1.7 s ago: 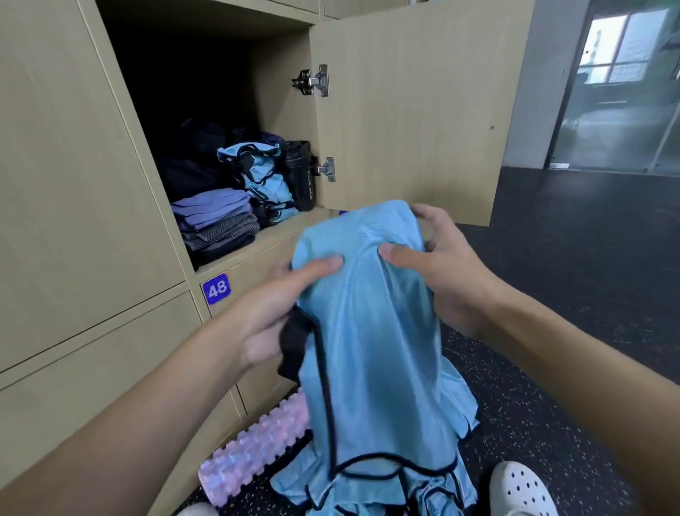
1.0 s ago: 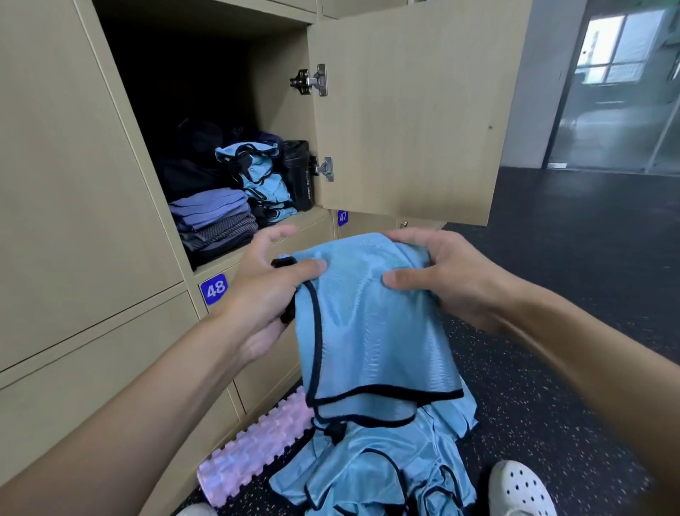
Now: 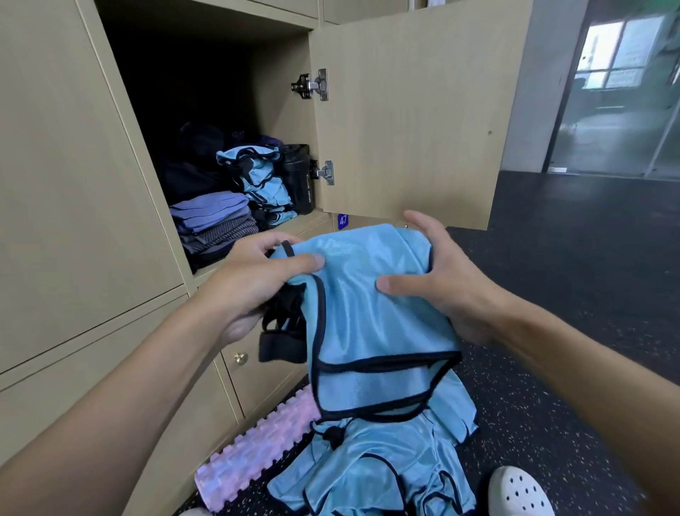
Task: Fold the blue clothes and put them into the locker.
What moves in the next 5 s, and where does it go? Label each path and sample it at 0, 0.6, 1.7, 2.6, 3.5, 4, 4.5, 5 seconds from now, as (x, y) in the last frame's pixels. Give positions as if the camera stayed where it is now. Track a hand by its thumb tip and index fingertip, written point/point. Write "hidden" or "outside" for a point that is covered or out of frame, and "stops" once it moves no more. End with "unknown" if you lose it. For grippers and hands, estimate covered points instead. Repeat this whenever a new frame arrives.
light blue vest with black trim: (367, 314) (374, 300) (375, 304) (371, 284) (273, 178) (251, 108) (242, 125) (244, 136)
left hand: (328, 262)/(317, 249) (342, 266)/(303, 237) (339, 268)/(343, 240) (329, 279)/(318, 283) (297, 193)/(273, 187) (263, 116)/(238, 100) (235, 134)/(228, 127) (238, 145)/(232, 140)
right hand: (375, 288)/(396, 216) (381, 260)/(389, 233) (385, 314)/(386, 240) (382, 294)/(391, 254) (294, 244)/(288, 170) (265, 151)/(257, 100) (245, 143)/(242, 126) (245, 150)/(246, 138)

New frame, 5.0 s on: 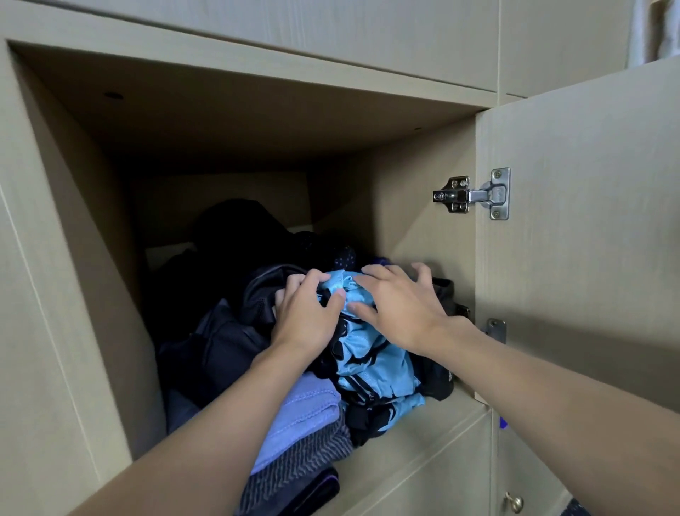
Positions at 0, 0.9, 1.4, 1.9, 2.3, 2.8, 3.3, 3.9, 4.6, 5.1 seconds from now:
light blue vest with black trim: (344, 295) (349, 310) stops
left hand: (338, 288)/(331, 276) (391, 420)/(396, 400) outside unknown
right hand: (348, 299)/(353, 273) (430, 433)/(426, 403) outside unknown

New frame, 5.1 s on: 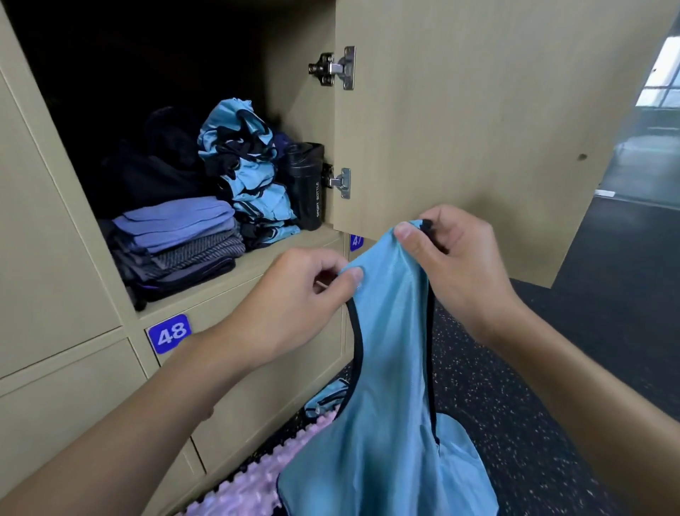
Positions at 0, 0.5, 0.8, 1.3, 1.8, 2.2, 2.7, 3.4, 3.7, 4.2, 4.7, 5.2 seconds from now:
light blue vest with black trim: (382, 399) (363, 432) (329, 446) (328, 437) (295, 414) (295, 376) (330, 426) (326, 422) (325, 392) (288, 394) (297, 407) (306, 418)
left hand: (357, 268)/(352, 297) (321, 278)/(359, 286) (312, 284)/(348, 271) (332, 244)/(296, 269) (309, 198)/(277, 236) (214, 148)/(190, 175) (324, 315)/(307, 330) (349, 334)/(357, 298) (307, 267)/(302, 282) (294, 281)/(288, 266) (324, 289)/(315, 306) (350, 322)/(345, 292)
right hand: (398, 222)/(409, 243) (385, 249)/(397, 238) (316, 317)/(337, 295) (316, 308)/(327, 293) (332, 304)/(332, 304) (340, 309)/(333, 316) (331, 308)/(327, 319) (332, 303)/(322, 316) (346, 308)/(349, 311) (366, 291)/(351, 293) (362, 311)/(346, 283) (356, 287)/(353, 279)

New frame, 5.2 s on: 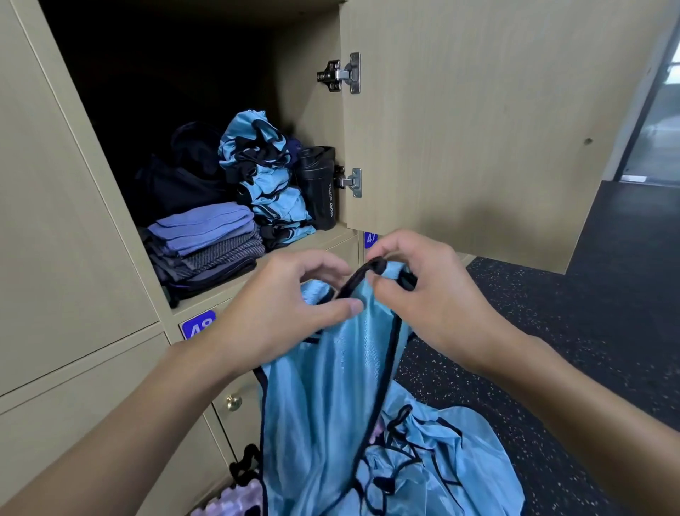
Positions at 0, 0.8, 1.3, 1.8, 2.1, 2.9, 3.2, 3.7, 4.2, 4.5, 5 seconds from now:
light blue vest with black trim: (324, 394) (330, 380) (334, 373) (329, 373) (322, 397) (329, 445) (351, 433) (362, 466) (391, 441) (404, 433) (390, 421)
left hand: (361, 306)/(355, 279) (339, 266)/(338, 249) (337, 254)/(335, 256) (322, 243)/(319, 255) (359, 274)/(351, 280) (353, 297)/(349, 311) (335, 296)/(357, 278) (368, 315)/(387, 248) (366, 306)/(363, 321) (378, 318)/(358, 326) (327, 229)/(318, 200)
right hand: (364, 274)/(362, 266) (363, 277)/(366, 257) (396, 234)/(385, 263) (374, 262)/(375, 241) (373, 281)/(348, 271) (403, 325)/(406, 331) (431, 276)/(425, 299) (377, 354)/(367, 365) (404, 289)/(405, 313) (409, 282)/(413, 303) (435, 244)/(468, 199)

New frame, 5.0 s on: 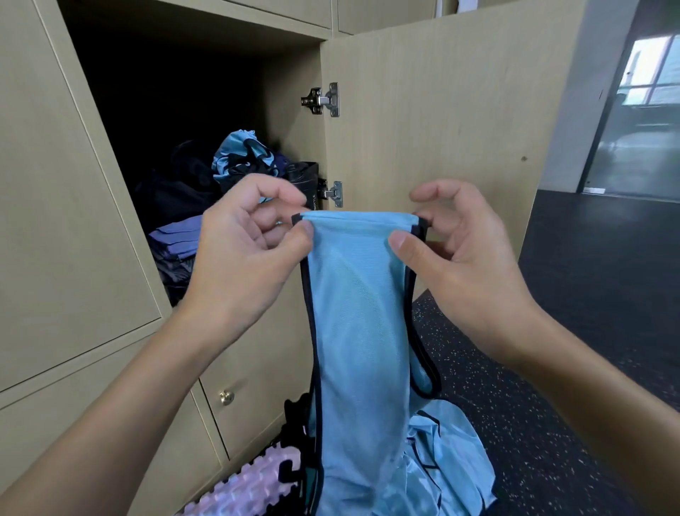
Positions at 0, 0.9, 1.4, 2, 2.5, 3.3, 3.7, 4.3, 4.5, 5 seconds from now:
light blue vest with black trim: (359, 362) (366, 374) (375, 380) (354, 369) (368, 376) (376, 376) (379, 373) (375, 371) (346, 371) (367, 382)
left hand: (311, 225)/(304, 203) (332, 255)/(289, 206) (381, 299)/(377, 271) (332, 250)/(318, 234) (348, 258)/(309, 232) (331, 284)/(296, 229) (332, 292)/(296, 226) (303, 300)/(300, 249) (289, 288)/(299, 274) (299, 307)/(305, 263)
right hand: (390, 235)/(409, 201) (381, 273)/(415, 194) (380, 272)/(401, 202) (377, 272)/(406, 206) (360, 286)/(405, 209) (376, 281)/(427, 201) (380, 275)/(428, 203) (428, 253)/(443, 212) (417, 255)/(417, 239) (401, 303)/(407, 252)

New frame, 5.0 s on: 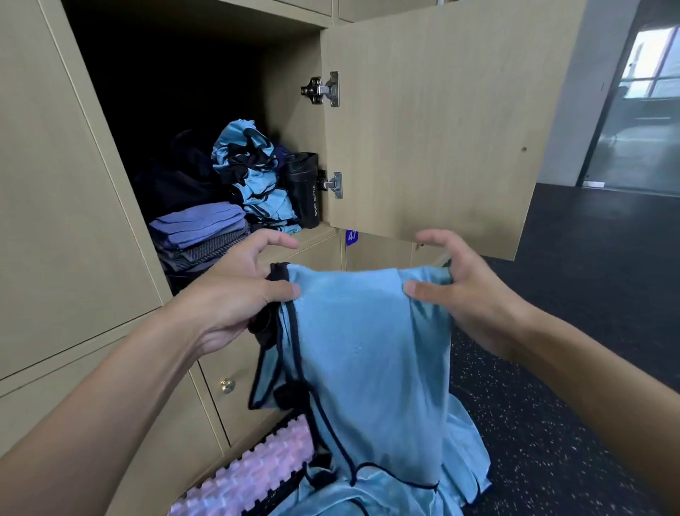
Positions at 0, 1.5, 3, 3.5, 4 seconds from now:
light blue vest with black trim: (367, 367) (369, 375) (350, 364) (369, 325) (362, 294)
left hand: (300, 294)/(306, 251) (322, 282)/(290, 311) (355, 287)/(302, 226) (389, 311)/(321, 212) (354, 269)/(297, 220)
right hand: (401, 290)/(407, 240) (411, 285)/(412, 276) (356, 316)/(357, 255) (376, 293)/(371, 279) (362, 302)/(402, 193)

